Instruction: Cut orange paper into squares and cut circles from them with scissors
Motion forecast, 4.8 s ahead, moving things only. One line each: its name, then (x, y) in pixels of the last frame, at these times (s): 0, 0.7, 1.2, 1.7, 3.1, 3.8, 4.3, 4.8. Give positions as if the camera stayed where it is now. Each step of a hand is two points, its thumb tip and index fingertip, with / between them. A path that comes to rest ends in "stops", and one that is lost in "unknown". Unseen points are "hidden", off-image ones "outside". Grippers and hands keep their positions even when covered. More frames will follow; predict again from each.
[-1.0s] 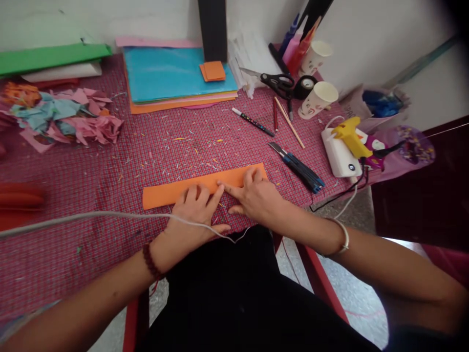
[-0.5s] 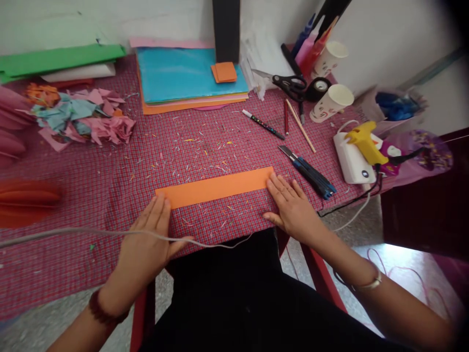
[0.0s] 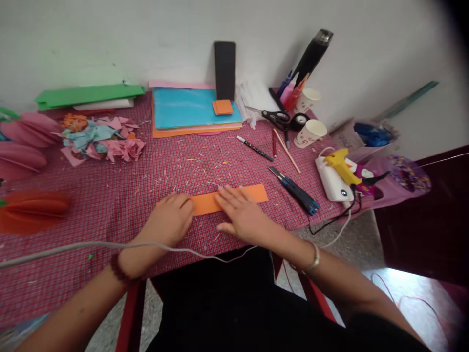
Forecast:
long orange paper strip: (211, 202) (202, 204) (195, 205) (200, 191) (192, 208) (190, 209) (197, 205) (191, 207)
blue and black utility knife: (295, 191) (295, 191) (295, 191) (295, 191) (280, 206) (277, 211) (275, 212) (272, 219)

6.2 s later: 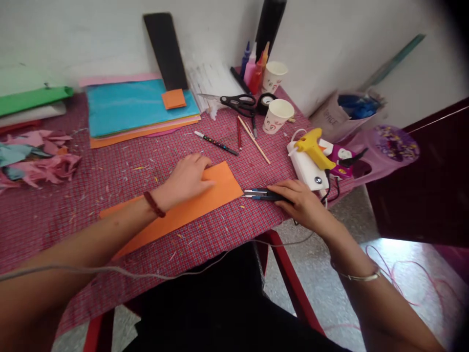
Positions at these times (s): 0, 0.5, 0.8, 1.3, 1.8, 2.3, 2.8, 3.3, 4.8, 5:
blue and black utility knife: (267, 195) (267, 197) (267, 199) (264, 201) (257, 202) (254, 205) (247, 205) (245, 207) (221, 220) (219, 220)
left hand: (212, 182)/(211, 172) (221, 200)/(230, 177) (221, 199)/(231, 176) (220, 212)/(231, 176) (219, 213)/(230, 176) (215, 203)/(224, 178) (181, 219)/(191, 197) (180, 219)/(190, 196) (167, 218)/(179, 196) (153, 227)/(166, 205)
right hand: (276, 201)/(265, 188) (273, 203)/(266, 191) (273, 205)/(267, 193) (269, 207)/(262, 196) (261, 208)/(255, 196) (260, 211)/(253, 199) (252, 209)/(244, 197) (250, 212)/(241, 201) (231, 225)/(221, 213) (228, 225)/(219, 213)

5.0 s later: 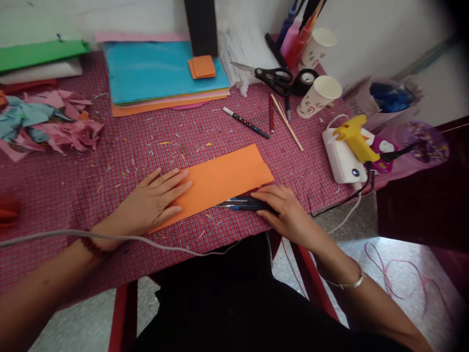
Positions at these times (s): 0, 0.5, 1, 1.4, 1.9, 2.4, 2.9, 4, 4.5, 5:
long orange paper strip: (205, 186) (209, 185) (210, 184) (212, 184) (213, 182) (216, 182) (215, 182) (207, 183) (206, 182) (162, 163)
blue and black utility knife: (249, 203) (240, 208) (228, 211) (221, 216) (213, 216) (204, 221) (195, 227) (291, 177) (300, 184) (300, 184)
left hand: (181, 204)/(194, 184) (182, 206)/(193, 184) (183, 205)/(193, 184) (179, 200)/(188, 177) (173, 185)/(176, 163) stops
right hand: (259, 210)/(250, 196) (250, 213)/(242, 200) (239, 217)/(229, 205) (232, 220)/(223, 208) (223, 222)/(213, 209) (214, 227)/(204, 214) (205, 232)/(196, 219) (298, 189)/(299, 175) (217, 195)/(205, 187) (206, 170)/(201, 177)

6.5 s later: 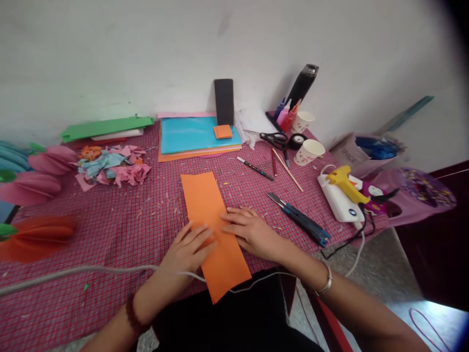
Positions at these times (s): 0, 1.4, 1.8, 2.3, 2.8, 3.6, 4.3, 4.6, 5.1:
long orange paper strip: (213, 231) (198, 202) (200, 204) (201, 206) (207, 207) (209, 207) (209, 207) (210, 209) (214, 228)
left hand: (205, 254)/(217, 244) (186, 212)/(192, 210) (191, 213)/(195, 213) (194, 216)/(199, 214) (207, 225)/(209, 229) (210, 230)/(210, 235) (209, 230)/(210, 235) (209, 230)/(211, 234) (200, 263)/(216, 230)
right hand: (233, 235)/(221, 231) (217, 195)/(210, 194) (222, 197)/(213, 201) (220, 195)/(215, 200) (234, 201)/(231, 207) (246, 214)/(242, 216) (243, 212)/(241, 216) (241, 215)/(243, 216) (234, 220)/(236, 220)

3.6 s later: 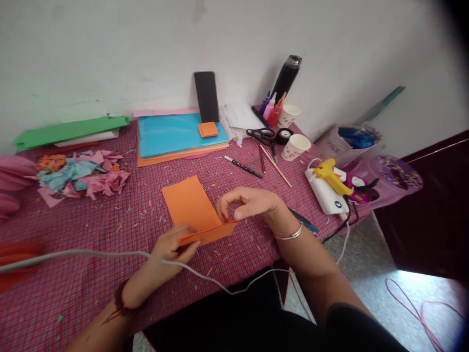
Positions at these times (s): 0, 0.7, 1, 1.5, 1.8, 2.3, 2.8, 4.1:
long orange paper strip: (196, 213) (197, 213) (198, 215) (202, 236) (202, 242) (203, 242) (206, 238) (197, 217)
left hand: (198, 239)/(199, 245) (198, 239)/(199, 244) (198, 240)/(199, 243) (186, 284)/(204, 240) (197, 242)/(203, 232) (193, 221)/(197, 216) (206, 236)/(208, 219) unknown
right hand: (234, 222)/(230, 222) (231, 220)/(230, 222) (229, 222)/(232, 222) (223, 227)/(225, 226) (215, 212)/(217, 212) (213, 225)/(208, 224) (208, 207)/(201, 212) (216, 211)/(210, 216)

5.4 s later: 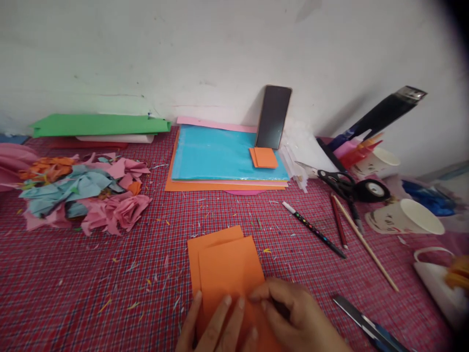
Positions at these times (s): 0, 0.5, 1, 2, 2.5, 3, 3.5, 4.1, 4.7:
long orange paper strip: (231, 303) (230, 302) (233, 318) outside outside outside outside outside outside
right hand: (265, 304)/(248, 307) (265, 303)/(248, 306) (265, 301)/(248, 305) (271, 299)/(257, 284) (273, 307)/(261, 281) (267, 344)/(261, 296) (286, 343)/(264, 301) outside/(296, 333) outside/(399, 341)

